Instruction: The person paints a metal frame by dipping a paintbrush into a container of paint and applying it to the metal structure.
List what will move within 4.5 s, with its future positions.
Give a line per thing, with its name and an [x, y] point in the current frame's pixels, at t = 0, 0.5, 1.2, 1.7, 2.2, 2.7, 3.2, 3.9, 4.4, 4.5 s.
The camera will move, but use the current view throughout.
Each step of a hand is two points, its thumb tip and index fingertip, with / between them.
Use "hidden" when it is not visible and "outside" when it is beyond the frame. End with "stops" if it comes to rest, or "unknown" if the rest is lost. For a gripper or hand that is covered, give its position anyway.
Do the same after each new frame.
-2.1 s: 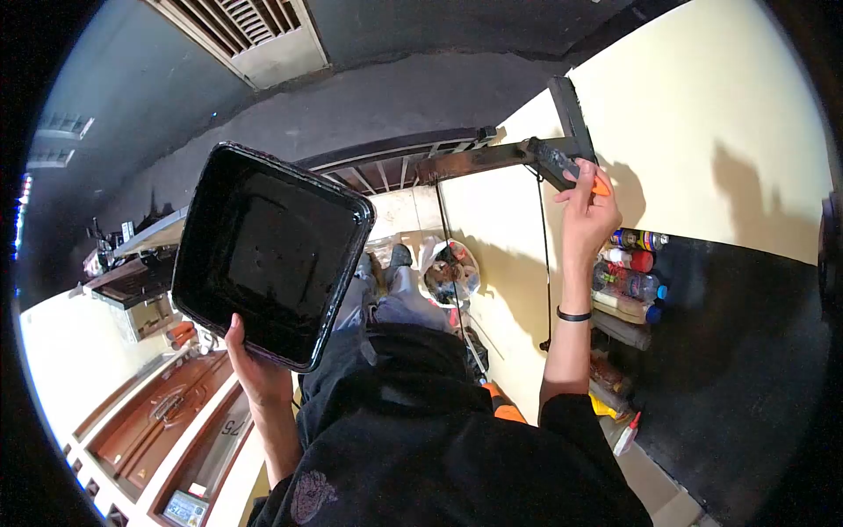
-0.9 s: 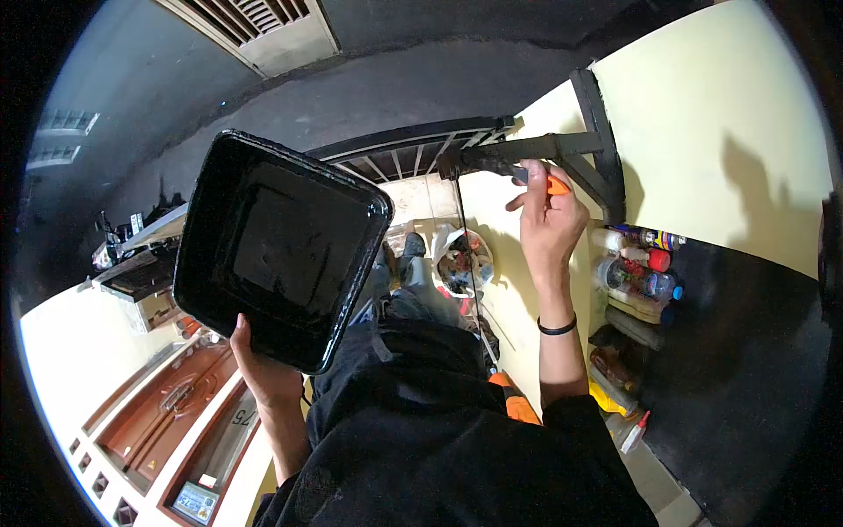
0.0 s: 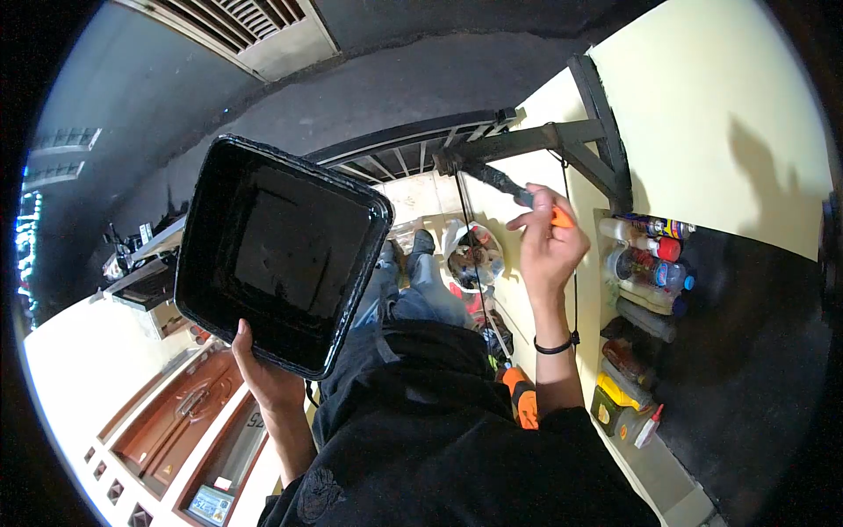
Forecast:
orange-handled paintbrush: [519, 195] [589, 191] [524, 198] [590, 159] [573, 163] [552, 183] [528, 176] [524, 174] [569, 174] [528, 193]
right hand: [537, 198]/[528, 191] [587, 192]/[586, 180] [526, 206]/[530, 192] [593, 156]/[594, 152] [574, 168]/[582, 160] [557, 184]/[554, 176] [539, 173]/[530, 171] [550, 164]/[536, 164] [566, 176]/[558, 170] [539, 195]/[534, 188]

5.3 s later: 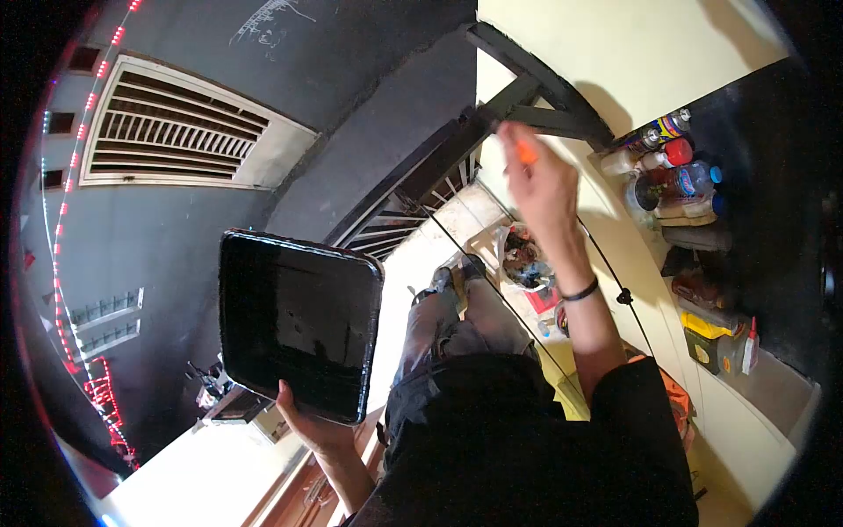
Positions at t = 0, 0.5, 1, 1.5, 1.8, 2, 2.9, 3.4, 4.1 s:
black square paint container: [300, 324] [336, 296] [334, 281] [329, 253] [326, 258] [328, 263] [343, 262] [341, 272] [411, 300]
orange-handled paintbrush: [508, 136] [465, 124] [533, 74] [520, 88] [536, 55] [539, 55] [534, 77] [497, 47] [495, 354]
left hand: [279, 386]/[299, 351] [299, 352]/[315, 327] [292, 335]/[311, 313] [282, 302]/[309, 281] [281, 306]/[307, 287] [283, 315]/[307, 295] [290, 315]/[316, 293] [307, 330]/[321, 312] [370, 340]/[371, 293]
right hand: [503, 147]/[504, 137] [463, 129]/[467, 122] [543, 59]/[541, 70] [528, 75]/[528, 79] [540, 39]/[543, 49] [540, 40]/[546, 46] [532, 77]/[538, 73] [491, 42]/[499, 38] [493, 342]/[503, 333]

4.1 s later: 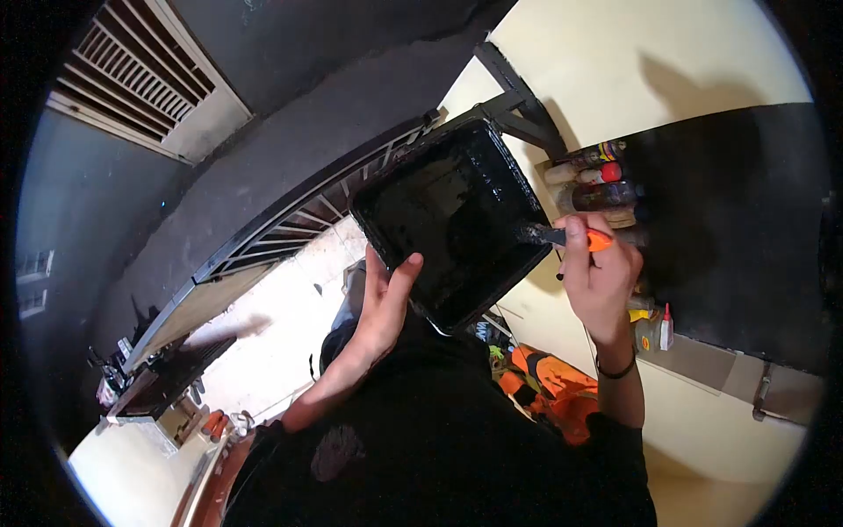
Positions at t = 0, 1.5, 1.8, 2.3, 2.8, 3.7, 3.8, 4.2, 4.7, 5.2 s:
black square paint container: [450, 224] [424, 217] [434, 202] [395, 168] [354, 198] [348, 205] [351, 204] [332, 214] [338, 215] [340, 208]
orange-handled paintbrush: [561, 237] [515, 324] [518, 274] [556, 177] [559, 181] [528, 160] [539, 164] [554, 170] [538, 143] [556, 165]
left hand: [415, 255]/[393, 224] [380, 258]/[374, 233] [390, 243]/[391, 225] [354, 207]/[361, 193] [328, 244]/[330, 231] [341, 264]/[304, 245] [342, 259]/[310, 238] [304, 269]/[291, 256] [325, 268]/[292, 263] [318, 263]/[297, 252]
right hand: [567, 223]/[563, 225] [521, 339]/[519, 319] [563, 290]/[537, 277] [560, 191]/[563, 180] [559, 191]/[561, 179] [539, 173]/[536, 160] [540, 175]/[542, 162] [556, 178]/[557, 168] [545, 147]/[541, 139] [558, 172]/[556, 161]

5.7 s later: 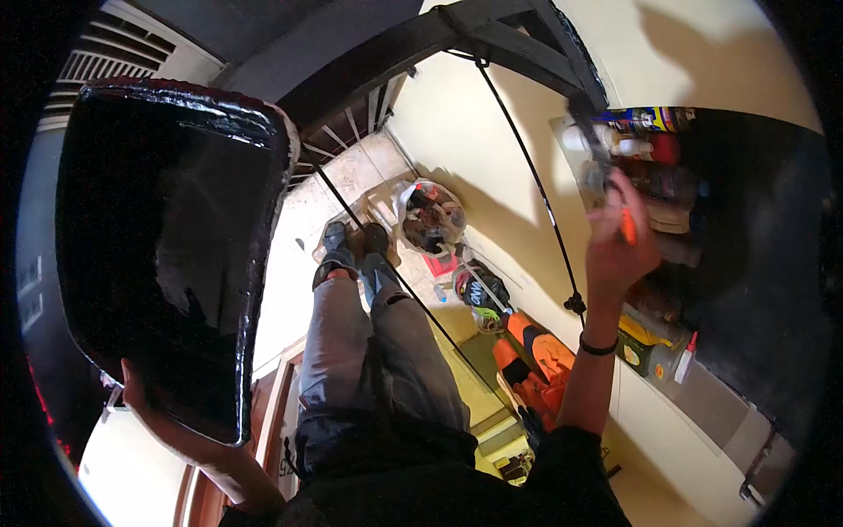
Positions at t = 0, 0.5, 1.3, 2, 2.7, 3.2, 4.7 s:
black square paint container: [171, 253] [170, 257] [159, 273] [157, 274] [155, 272] stops
orange-handled paintbrush: [603, 165] [595, 157] [605, 177] [557, 154] [580, 176] [606, 186] [563, 138]
left hand: [169, 375]/[127, 349] [163, 381]/[126, 355] [190, 389]/[134, 365] [222, 395]/[132, 365] [199, 384]/[129, 366] [198, 385]/[121, 357] [193, 384]/[129, 363]
right hand: [609, 194]/[610, 176] [585, 183]/[596, 161] [598, 199]/[609, 181] [557, 173]/[568, 152] [571, 195]/[585, 177] [598, 198]/[608, 181] [559, 154]/[574, 133]

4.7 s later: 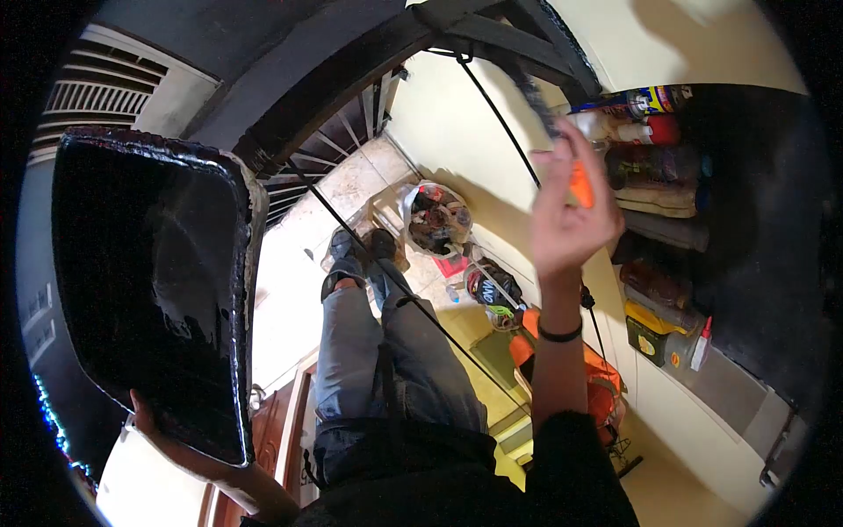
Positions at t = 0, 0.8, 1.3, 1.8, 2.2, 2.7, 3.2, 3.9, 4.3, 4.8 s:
black square paint container: [158, 290] [177, 284] [175, 297] hidden hidden hidden [151, 320] [150, 313] [147, 288] [143, 268]
orange-handled paintbrush: [553, 128] [565, 72] [577, 120] [548, 105] [558, 93] [544, 90] [610, 101] [636, 85] [632, 56] outside
left hand: [199, 401]/[137, 383] [146, 401]/[162, 360] [146, 395]/[155, 369] unknown
right hand: [551, 145]/[564, 121] [621, 73]/[602, 64] [582, 143]/[584, 119] [564, 127]/[557, 101] [565, 117]/[558, 89] [560, 114]/[549, 88] [611, 107]/[601, 88] [675, 72]/[649, 75] [660, 44]/[644, 50] outside

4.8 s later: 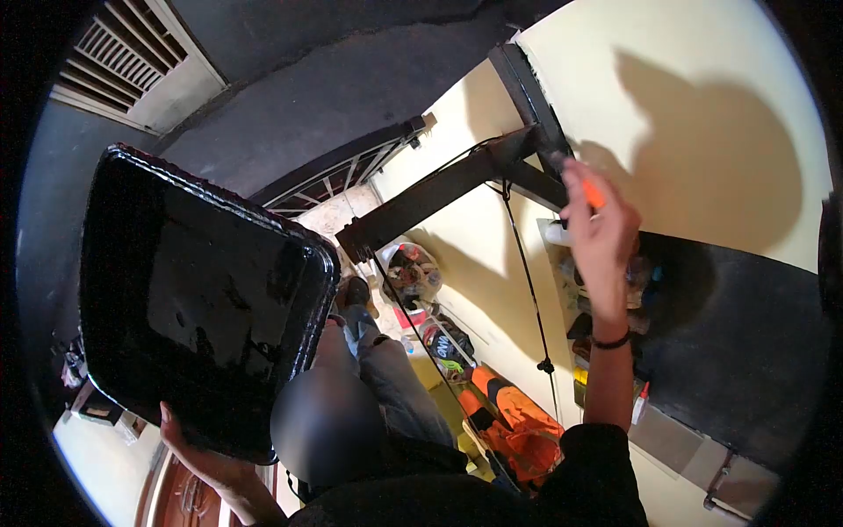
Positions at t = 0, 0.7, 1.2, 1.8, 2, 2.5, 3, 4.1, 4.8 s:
black square paint container: [204, 303] [199, 281] [164, 303] [152, 320] [155, 318] [159, 325] [159, 323] [170, 312] [173, 310]
orange-handled paintbrush: [568, 169] [510, 87] [477, 110] [454, 95] [455, 24] [458, 42] [458, 59] [472, 82] [480, 85]
left hand: [174, 413]/[168, 383] [146, 381]/[171, 346] [138, 405]/[156, 372] [134, 416]/[150, 382] [134, 418]/[148, 384] [139, 418]/[156, 388] [136, 416]/[154, 383] [142, 409]/[153, 379] [135, 400]/[161, 374]
right hand: [573, 178]/[574, 169] [509, 75]/[516, 73] [474, 112]/[489, 102] [438, 102]/[462, 96] [442, 22]/[463, 23] [466, 96]/[471, 83] [462, 93]/[464, 88] [456, 84]/[487, 84] [467, 85]/[494, 83]

